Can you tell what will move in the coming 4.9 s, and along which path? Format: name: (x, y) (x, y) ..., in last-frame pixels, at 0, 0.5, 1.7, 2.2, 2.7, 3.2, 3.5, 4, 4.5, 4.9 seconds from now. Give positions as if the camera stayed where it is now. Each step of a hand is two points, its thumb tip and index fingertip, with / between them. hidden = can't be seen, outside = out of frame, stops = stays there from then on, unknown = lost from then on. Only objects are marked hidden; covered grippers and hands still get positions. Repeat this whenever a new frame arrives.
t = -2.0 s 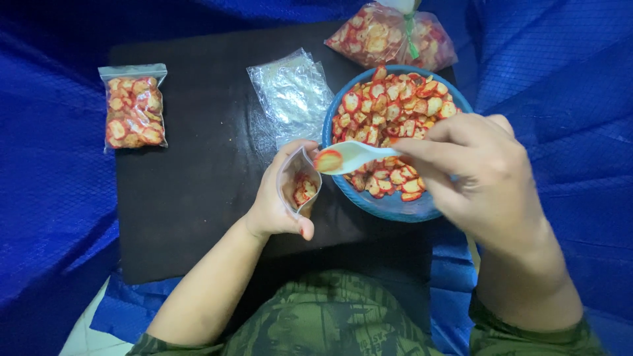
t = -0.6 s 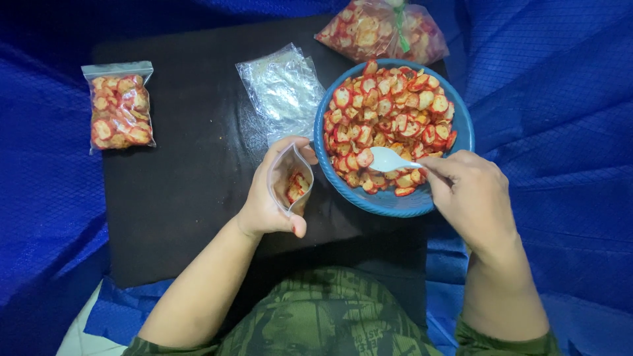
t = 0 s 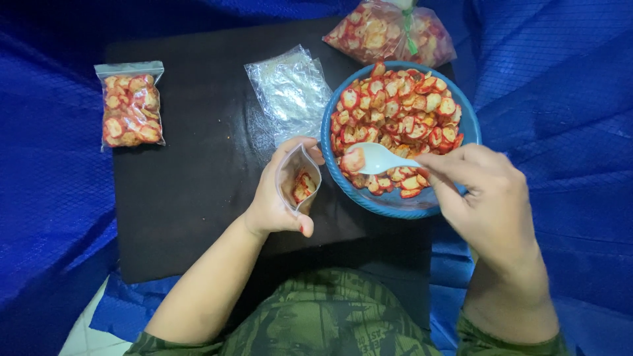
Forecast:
white plastic spoon: (386, 159) (382, 158) (362, 160) (373, 193) (343, 256) stops
small clear zip bag partly filled with chips: (301, 182) (299, 182) (297, 181) (274, 191) (295, 201) (286, 197) (284, 195) (277, 192) (274, 200) (278, 213)
left hand: (306, 230)/(313, 143) (305, 231)/(313, 143) (305, 229)/(311, 141) (263, 230)/(288, 133) (322, 288)/(261, 166) (288, 222)/(274, 200) (279, 218)/(271, 189) (279, 222)/(273, 199) (263, 212)/(262, 216) (276, 219)/(270, 198)
right hand: (430, 168)/(419, 159) (426, 174)/(417, 159) (412, 158)/(403, 154) (406, 180)/(406, 145) (289, 216)/(288, 179) (292, 213)/(283, 169) (298, 214)/(295, 156) (298, 201)/(288, 190) (291, 208)/(293, 211) (291, 224)/(285, 212)

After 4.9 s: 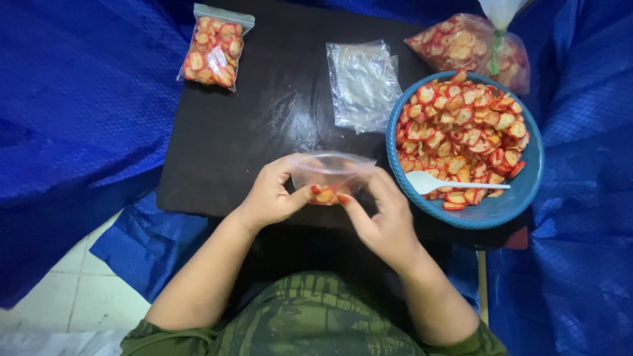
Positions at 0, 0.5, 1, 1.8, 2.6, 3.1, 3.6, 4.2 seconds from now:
white plastic spoon: (440, 183) (440, 183) (440, 183) (440, 183) (440, 183) (439, 181) (487, 181) (467, 178)
small clear zip bag partly filled with chips: (329, 180) (328, 183) (355, 167) (359, 185) (364, 159) (371, 132) (375, 141) (377, 143)
left hand: (324, 186)/(322, 165) (332, 216)/(338, 168) (329, 200)/(325, 156) (352, 199)/(363, 166) (395, 189)/(356, 117) (389, 191)/(381, 87) (381, 188)/(386, 100) (383, 188)/(389, 107)
right hand: (341, 192)/(340, 179) (357, 184)/(357, 194) (377, 165)/(380, 173) (385, 191)/(387, 196) (425, 157)/(395, 133) (457, 198)/(452, 189) (499, 200)/(498, 192) (475, 193)/(476, 193)

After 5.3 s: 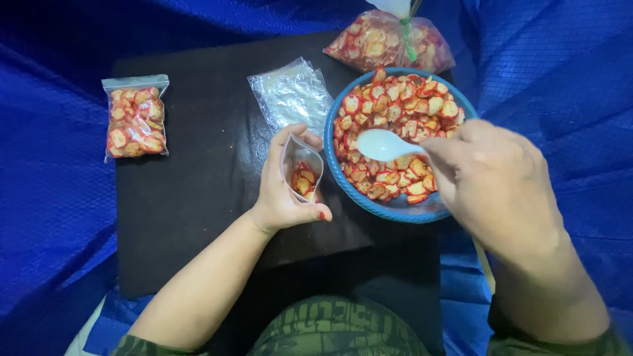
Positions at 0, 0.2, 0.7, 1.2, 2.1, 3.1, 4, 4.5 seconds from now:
white plastic spoon: (396, 147) (407, 166) (401, 153) (401, 152) (405, 171) (392, 146) (398, 185) (386, 184)
right hand: (424, 158)/(428, 150) (435, 178)/(434, 165) (425, 162)/(421, 157) (427, 164)/(421, 159) (436, 185)/(432, 180) (426, 159)/(422, 149) (427, 196)/(432, 202) (415, 198)/(407, 183)

